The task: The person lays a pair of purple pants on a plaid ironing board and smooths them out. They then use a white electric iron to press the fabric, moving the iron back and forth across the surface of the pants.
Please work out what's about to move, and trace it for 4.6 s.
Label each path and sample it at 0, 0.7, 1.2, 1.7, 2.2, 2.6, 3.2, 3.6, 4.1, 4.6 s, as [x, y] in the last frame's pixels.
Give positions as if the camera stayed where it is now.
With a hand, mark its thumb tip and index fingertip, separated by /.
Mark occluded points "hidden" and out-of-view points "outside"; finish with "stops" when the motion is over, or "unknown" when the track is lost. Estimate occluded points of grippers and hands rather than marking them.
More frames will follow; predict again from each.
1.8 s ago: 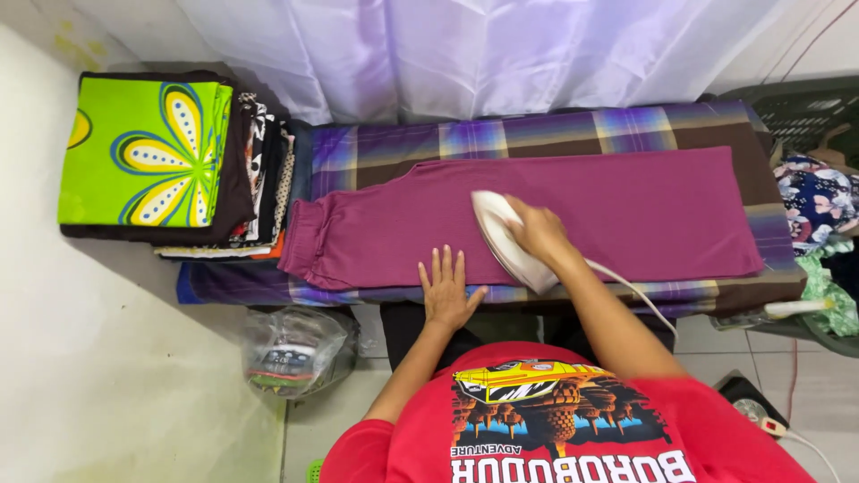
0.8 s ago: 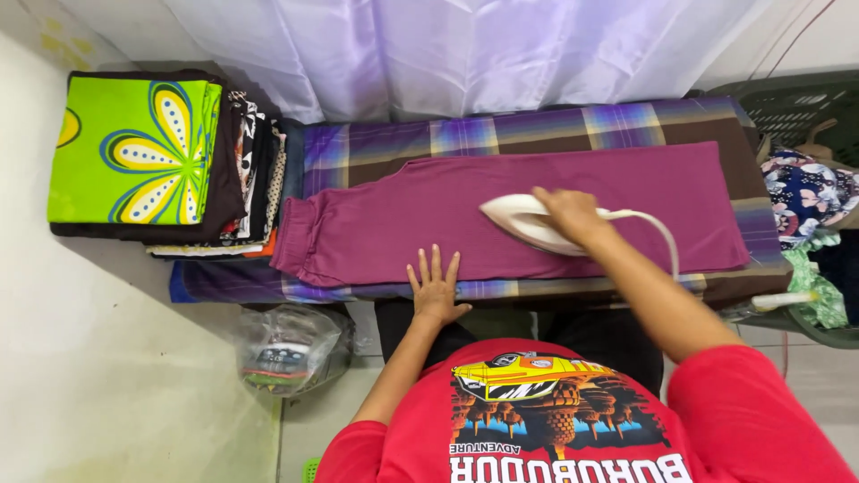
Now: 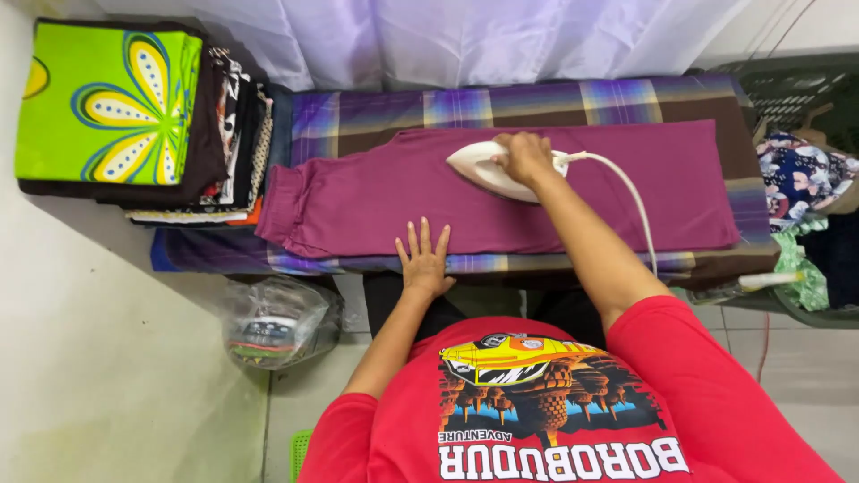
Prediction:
white electric iron: [505, 169] [524, 173] [604, 188] [579, 220] [540, 220] [616, 231] [538, 228] [646, 236] [515, 237] [682, 241]
right hand: [497, 158]/[495, 142] [517, 159]/[515, 146] [605, 166]/[608, 151] [570, 218]/[579, 198] [534, 217]/[537, 196] [612, 227]/[612, 205] [544, 220]/[534, 207] [638, 232]/[643, 217] [515, 235]/[517, 217] [684, 244]/[674, 220]

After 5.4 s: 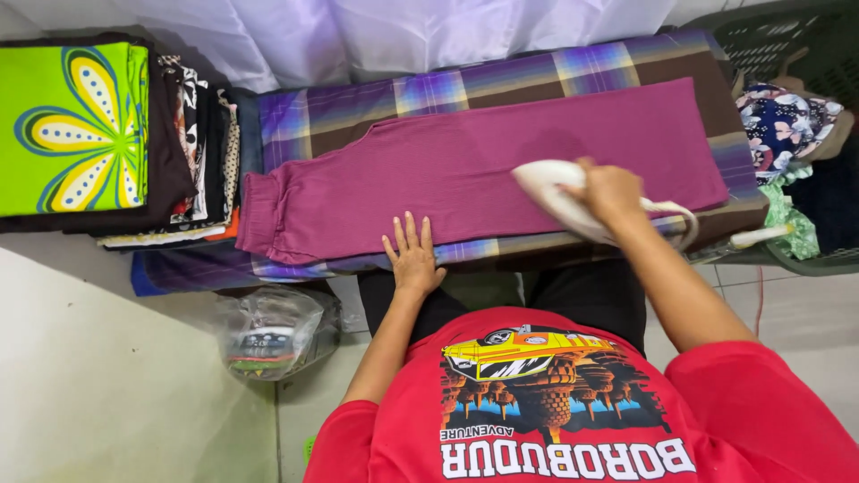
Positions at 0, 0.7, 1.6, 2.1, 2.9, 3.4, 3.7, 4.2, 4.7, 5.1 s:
white electric iron: [570, 200] [445, 197] [604, 172] [519, 200] [572, 214] [612, 166] [637, 185] [638, 159] [621, 187] [630, 156]
right hand: [560, 191]/[582, 176] [432, 184]/[430, 163] [599, 146]/[607, 134] [510, 179]/[510, 163] [568, 193]/[572, 178] [608, 138]/[629, 140] [637, 149]/[657, 154] [642, 122]/[664, 130] [625, 155]/[646, 156] [634, 121]/[657, 124]

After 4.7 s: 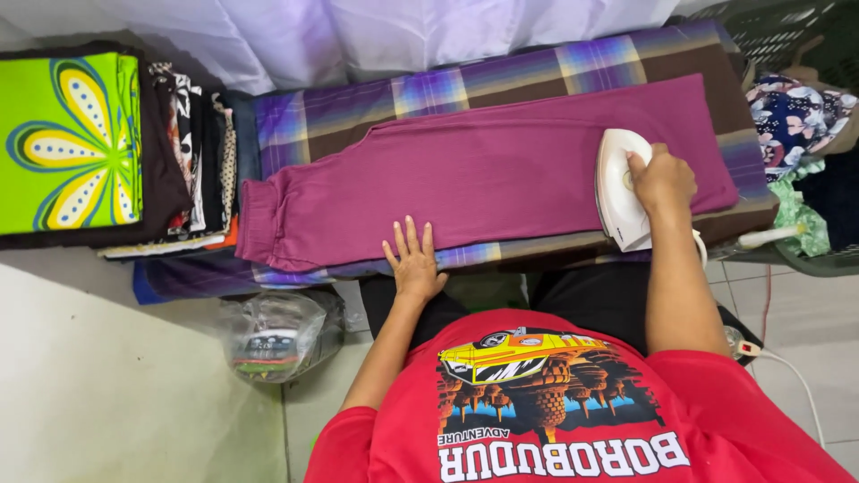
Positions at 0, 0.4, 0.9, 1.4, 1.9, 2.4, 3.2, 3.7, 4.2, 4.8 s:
white electric iron: [628, 188] [638, 155] [629, 175] [622, 188] [622, 152] [599, 157] [584, 170] [560, 194] [533, 177] [521, 182]
right hand: [633, 155]/[654, 156] [642, 119]/[666, 122] [633, 143]/[654, 145] [623, 153]/[646, 154] [625, 117]/[645, 119] [598, 125]/[616, 121] [582, 141]/[600, 136] [553, 166]/[564, 154] [521, 152]/[532, 141] [509, 158]/[520, 147]

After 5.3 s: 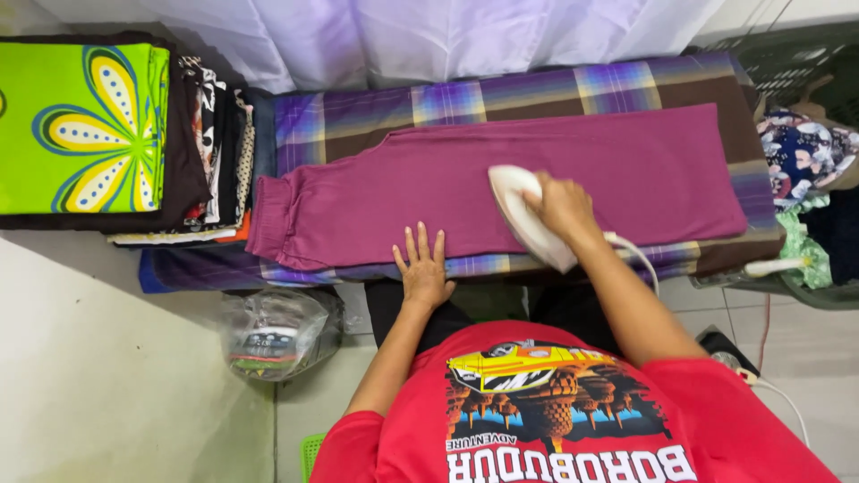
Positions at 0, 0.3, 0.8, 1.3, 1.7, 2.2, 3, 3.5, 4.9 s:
white electric iron: [532, 216] [532, 213] [529, 197] [520, 212] [518, 213] [512, 196] [513, 203] [517, 201] [521, 218]
right hand: [523, 193]/[536, 182] [522, 190]/[534, 179] [518, 173]/[534, 166] [512, 193]/[523, 181] [507, 191]/[519, 180] [500, 174]/[517, 166] [501, 181]/[518, 172] [504, 178]/[520, 171] [510, 196]/[526, 187]

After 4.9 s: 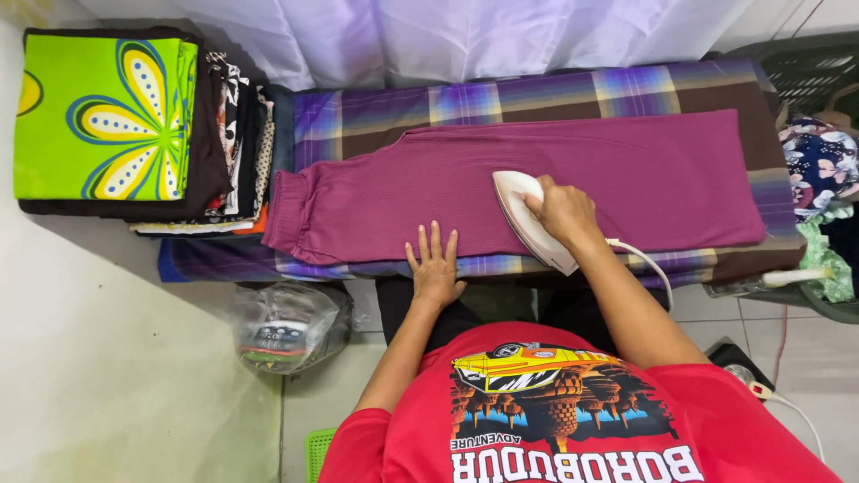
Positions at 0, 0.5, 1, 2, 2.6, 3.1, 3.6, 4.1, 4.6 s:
white electric iron: [534, 220] [537, 211] [536, 193] [513, 197] [495, 182] [487, 177] [635, 206] [518, 152] [508, 167]
right hand: [524, 197]/[540, 189] [526, 186]/[541, 179] [529, 168]/[547, 162] [494, 179]/[508, 167] [480, 161]/[497, 153] [471, 156]/[490, 150] [625, 220]/[635, 186] [498, 158]/[524, 132] [485, 167]/[511, 151]

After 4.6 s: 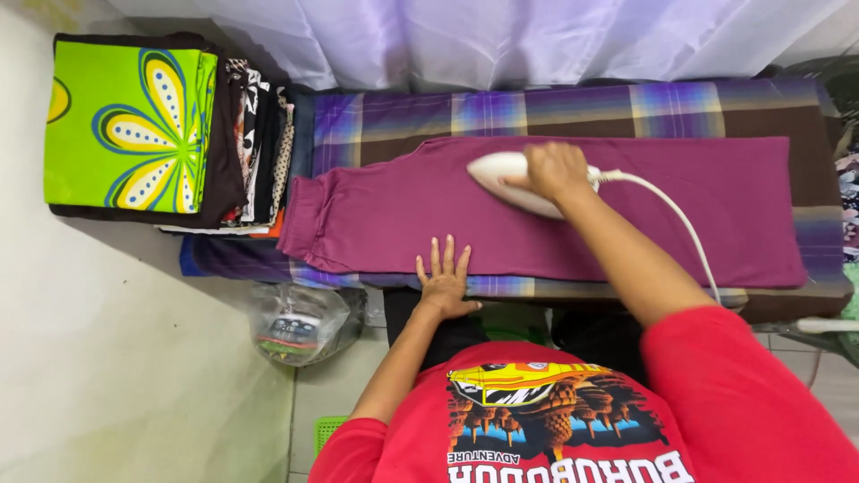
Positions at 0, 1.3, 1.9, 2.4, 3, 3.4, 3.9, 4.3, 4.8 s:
white electric iron: [528, 182] [472, 171] [675, 254] [609, 165] [587, 178] [656, 243] [672, 155] [656, 199] [693, 205]
right hand: [503, 182]/[532, 166] [449, 169]/[477, 150] [657, 260]/[692, 234] [588, 166]/[630, 146] [568, 167]/[605, 158] [635, 250]/[680, 225] [649, 128]/[703, 134] [640, 177]/[685, 177] [674, 186]/[733, 194]

